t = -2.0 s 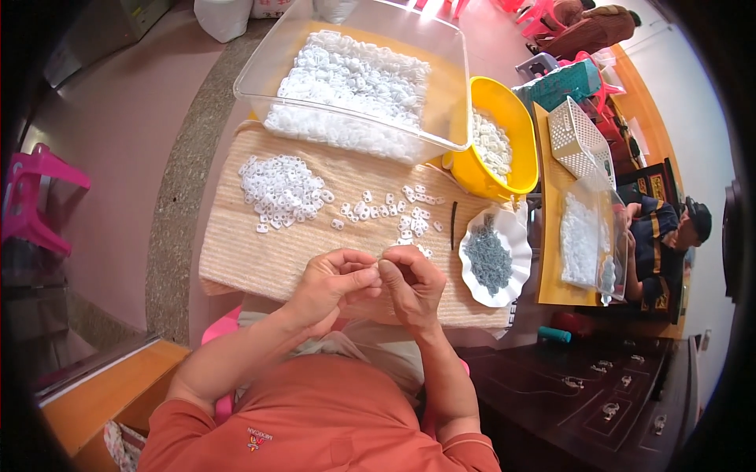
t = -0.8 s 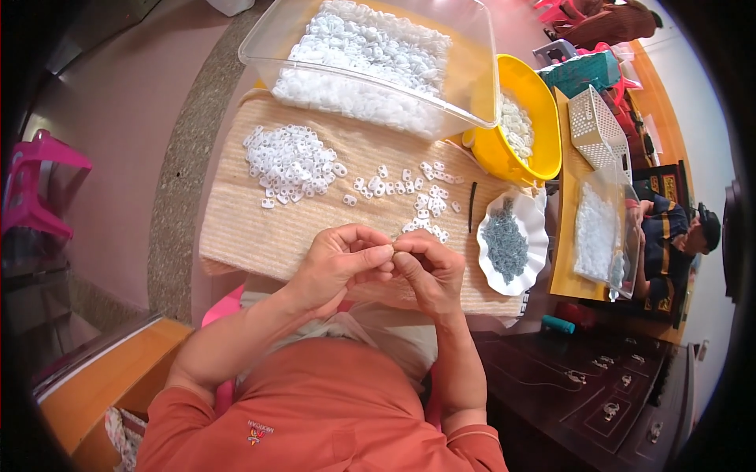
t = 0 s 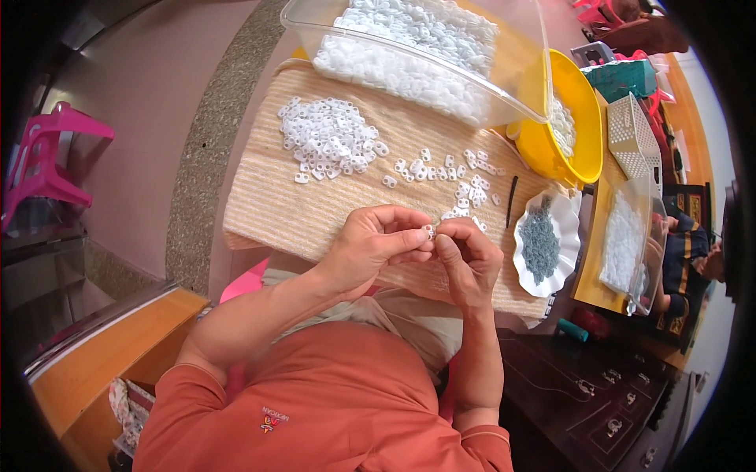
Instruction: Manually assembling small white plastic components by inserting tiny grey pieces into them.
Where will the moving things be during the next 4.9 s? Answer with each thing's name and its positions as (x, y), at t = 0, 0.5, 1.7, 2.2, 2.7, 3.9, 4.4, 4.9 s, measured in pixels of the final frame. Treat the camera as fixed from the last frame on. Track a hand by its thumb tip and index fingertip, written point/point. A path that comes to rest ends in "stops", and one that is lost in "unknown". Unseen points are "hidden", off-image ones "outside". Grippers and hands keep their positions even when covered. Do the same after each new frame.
small white plastic base piece: (428, 231) (428, 232) (428, 234) (430, 237) (431, 237) (428, 229) (426, 221) (417, 209)
left hand: (420, 231)/(427, 223) (420, 234)/(427, 225) (425, 240)/(429, 229) (427, 244)/(431, 233) (427, 239)/(433, 230) (424, 232)/(429, 222) (415, 222)/(424, 211) (409, 212)/(415, 203)
right hand: (439, 239)/(441, 234) (439, 239)/(439, 234) (424, 254)/(429, 242) (423, 254)/(431, 249) (445, 242)/(442, 233) (478, 205)/(474, 201) (404, 160)/(404, 150) (402, 168)/(409, 163)

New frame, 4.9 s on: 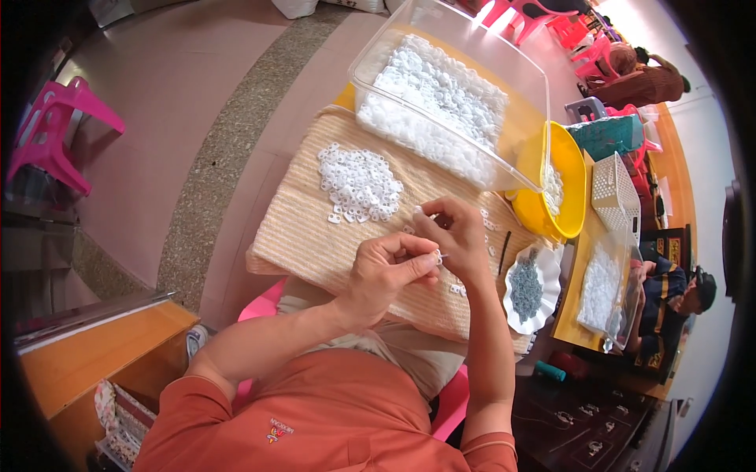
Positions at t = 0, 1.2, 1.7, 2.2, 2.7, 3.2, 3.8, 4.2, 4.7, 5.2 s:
small white plastic base piece: (437, 256) (432, 255) (433, 256) (433, 257) (434, 261) (435, 264) (434, 266) (437, 269) stops
small white plastic cap piece: hidden (436, 263) (437, 266) (451, 262) (448, 262) (445, 264) (443, 267) (442, 269) stops
left hand: (431, 258)/(435, 251) (422, 257)/(427, 247) (422, 259)/(427, 250) (424, 260)/(429, 251) (427, 263)/(430, 255) (427, 265)/(431, 258) (428, 267)/(431, 260) (432, 270)/(435, 262) stops
right hand: (421, 219)/(426, 215) (434, 270)/(436, 257) (434, 274)/(439, 256) (448, 266)/(447, 256) (447, 268)/(448, 252) (441, 274)/(445, 252) (440, 276)/(443, 255) (440, 277)/(442, 257) (437, 281)/(440, 260) (438, 284)/(441, 262)

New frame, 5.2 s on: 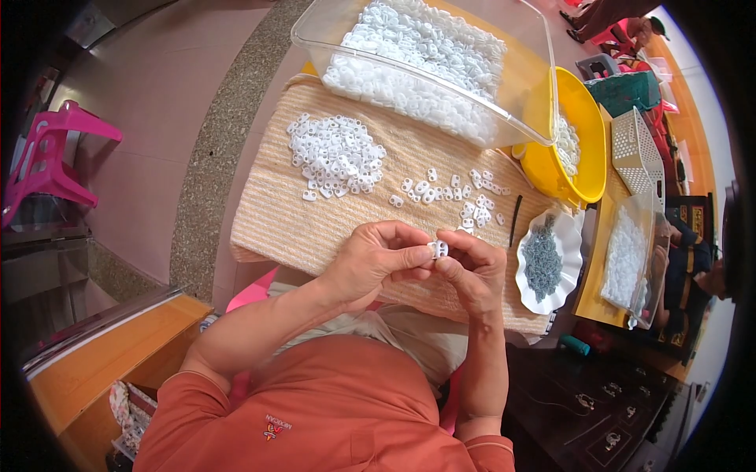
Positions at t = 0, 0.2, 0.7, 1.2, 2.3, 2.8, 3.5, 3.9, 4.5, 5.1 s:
left hand: (424, 250)/(429, 243) (424, 251)/(429, 244) (426, 258)/(425, 256) (426, 259)/(425, 258) (425, 251)/(425, 254) (423, 254)/(430, 251) (421, 243)/(426, 240) (418, 239)/(422, 235) (417, 237)/(420, 234) unknown
right hand: (436, 262)/(438, 235) (433, 264)/(437, 236) (427, 275)/(432, 243) (421, 281)/(430, 250) (427, 269)/(433, 242) (442, 258)/(448, 249) (553, 226)/(557, 216) (554, 224)/(557, 216) (597, 179)/(601, 173) (490, 233)/(493, 221)

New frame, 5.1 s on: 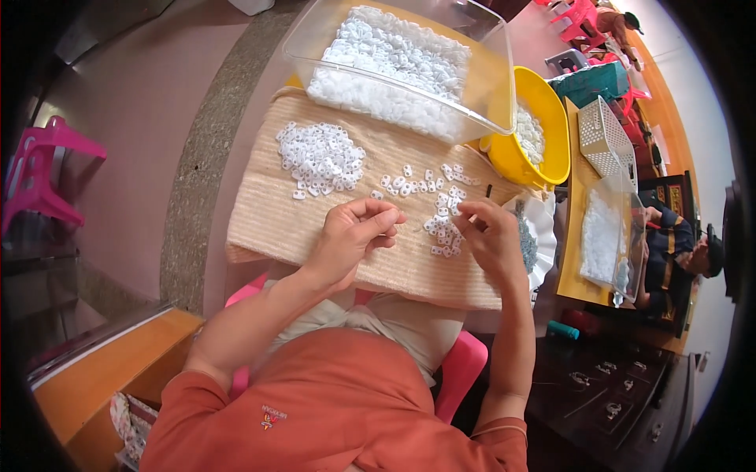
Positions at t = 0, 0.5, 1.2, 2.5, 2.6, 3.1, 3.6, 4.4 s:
right hand: (465, 219)/(466, 209) (425, 236)/(424, 231) (423, 241)/(423, 234) (434, 252)/(436, 246) (437, 250)/(440, 245) (436, 242)/(440, 240) (432, 246)/(434, 243) (426, 252)/(426, 246)

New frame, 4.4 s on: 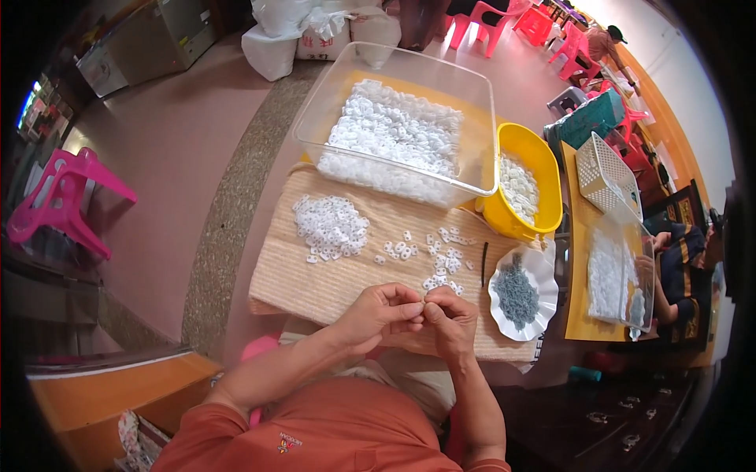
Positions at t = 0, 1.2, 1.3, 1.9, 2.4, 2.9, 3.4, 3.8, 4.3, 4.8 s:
right hand: (425, 308)/(425, 302) (421, 308)/(422, 303) (418, 316)/(423, 308) (419, 313)/(424, 308) (419, 315)/(425, 308) (417, 316)/(421, 306) (413, 314)/(420, 312) (413, 318)/(421, 322) (426, 309)/(424, 309) (414, 321)/(421, 314)

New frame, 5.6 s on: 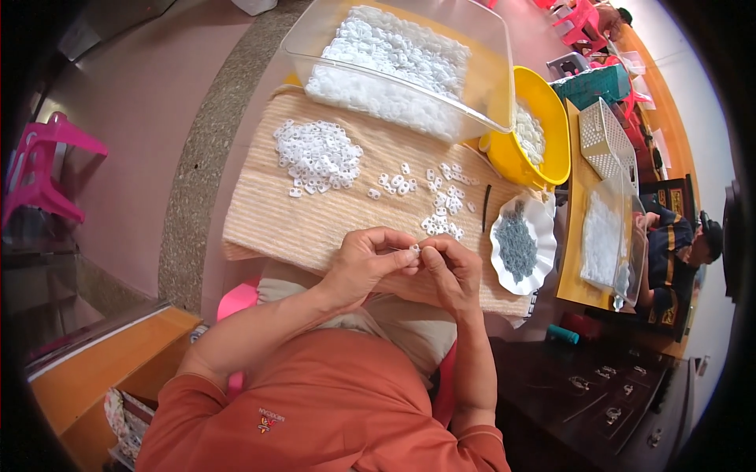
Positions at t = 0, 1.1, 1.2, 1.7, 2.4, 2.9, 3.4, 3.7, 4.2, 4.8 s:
small white plastic base piece: (415, 249) (414, 244) (415, 244) (405, 227) (403, 226) (405, 233) (407, 236) (407, 238) stops
small white plastic cap piece: hidden hidden hidden hidden (413, 235) (423, 235) stops
left hand: (411, 252)/(416, 245) (413, 250)/(416, 239) (413, 249)/(416, 239) (398, 230)/(402, 221) (396, 231)/(400, 220) (401, 239)/(404, 228) (403, 241)/(405, 231) (404, 242)/(408, 233) stops
right hand: (409, 267)/(420, 266) (407, 181)/(408, 171) (405, 185)/(409, 178) (417, 203)/(415, 191) (407, 250)/(407, 226) (421, 245)/(423, 225) (424, 248)/(426, 227) (423, 249)/(426, 228) (425, 251)/(427, 231) (431, 249)/(426, 231)

